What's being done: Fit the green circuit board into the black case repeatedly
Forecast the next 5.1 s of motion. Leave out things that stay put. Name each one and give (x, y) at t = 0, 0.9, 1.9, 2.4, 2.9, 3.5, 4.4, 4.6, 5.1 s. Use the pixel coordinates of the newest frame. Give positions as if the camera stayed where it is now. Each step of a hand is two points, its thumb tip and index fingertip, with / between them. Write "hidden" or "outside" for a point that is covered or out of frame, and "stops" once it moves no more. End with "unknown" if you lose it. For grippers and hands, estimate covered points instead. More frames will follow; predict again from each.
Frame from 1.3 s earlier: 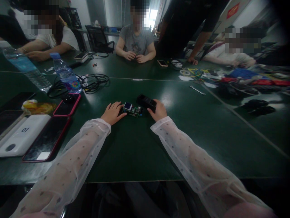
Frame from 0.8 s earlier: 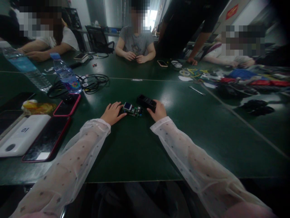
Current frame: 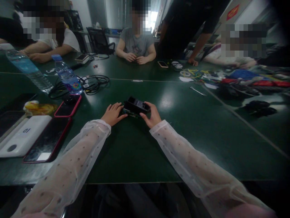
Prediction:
black plastic case: (136, 107) (134, 112) (134, 112) (134, 112) (134, 112) (134, 112) (135, 110) (138, 104) (146, 103)
right hand: (141, 114)/(145, 102) (138, 119)/(138, 106) (138, 119)/(138, 106) (138, 119)/(138, 106) (138, 119)/(138, 106) (138, 119)/(138, 106) (139, 117)/(140, 106) (141, 113)/(145, 102) (148, 109)/(152, 101)

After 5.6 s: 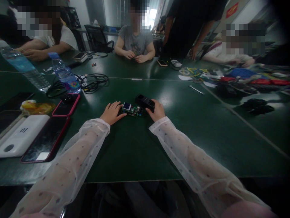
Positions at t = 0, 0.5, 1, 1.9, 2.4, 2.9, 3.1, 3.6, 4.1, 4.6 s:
black plastic case: (145, 102) (145, 102) (145, 102) (145, 102) (145, 102) (134, 107) (133, 110) stops
right hand: (147, 109)/(151, 100) (147, 109)/(150, 100) (147, 109)/(151, 100) (147, 109)/(151, 100) (148, 108)/(151, 99) (139, 114)/(141, 102) (138, 117)/(138, 105) stops

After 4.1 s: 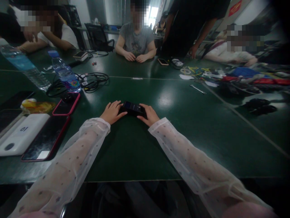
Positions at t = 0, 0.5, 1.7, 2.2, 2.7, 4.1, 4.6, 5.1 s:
black plastic case: (133, 109) (133, 109) (133, 109) (133, 109) (133, 109) (144, 97) (145, 102) (145, 102)
right hand: (138, 117)/(139, 104) (138, 117)/(139, 104) (139, 117)/(139, 104) (138, 117)/(139, 104) (139, 117)/(139, 104) (146, 107)/(151, 95) (147, 108)/(151, 99) (147, 109)/(151, 99)

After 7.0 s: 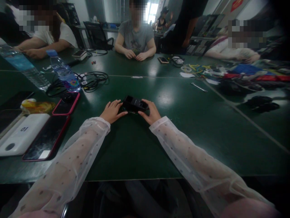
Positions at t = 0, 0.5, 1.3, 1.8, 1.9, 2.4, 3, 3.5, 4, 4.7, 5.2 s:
black plastic case: (135, 105) (134, 107) (134, 107) (134, 107) (134, 107) (134, 108) (134, 108) (134, 108) (134, 108) (136, 106) (149, 95)
right hand: (139, 112)/(141, 99) (139, 115)/(139, 103) (139, 115)/(138, 102) (139, 115)/(139, 102) (139, 115)/(139, 102) (139, 115)/(139, 102) (139, 115)/(139, 103) (138, 115)/(139, 102) (139, 115)/(139, 103) (140, 113)/(142, 102) (150, 103)/(157, 94)

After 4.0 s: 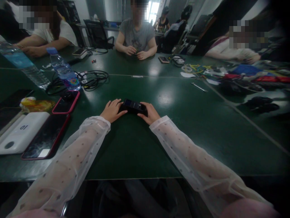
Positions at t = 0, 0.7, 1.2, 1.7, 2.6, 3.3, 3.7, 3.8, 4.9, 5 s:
black plastic case: (135, 107) (136, 105) (150, 94) (147, 100) (147, 100) (147, 100) (145, 95) (141, 98) (134, 107) (134, 107)
right hand: (139, 114)/(140, 102) (140, 112)/(143, 102) (151, 102)/(158, 93) (149, 106)/(153, 98) (149, 106)/(153, 98) (149, 106)/(153, 97) (148, 104)/(154, 94) (145, 106)/(150, 95) (139, 114)/(139, 103) unknown

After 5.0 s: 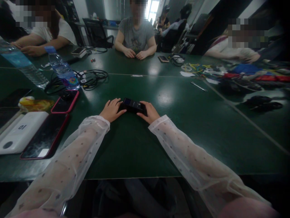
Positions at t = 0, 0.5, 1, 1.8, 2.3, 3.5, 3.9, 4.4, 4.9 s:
black plastic case: (134, 107) (134, 107) (134, 107) (135, 106) (125, 107) (138, 102) stops

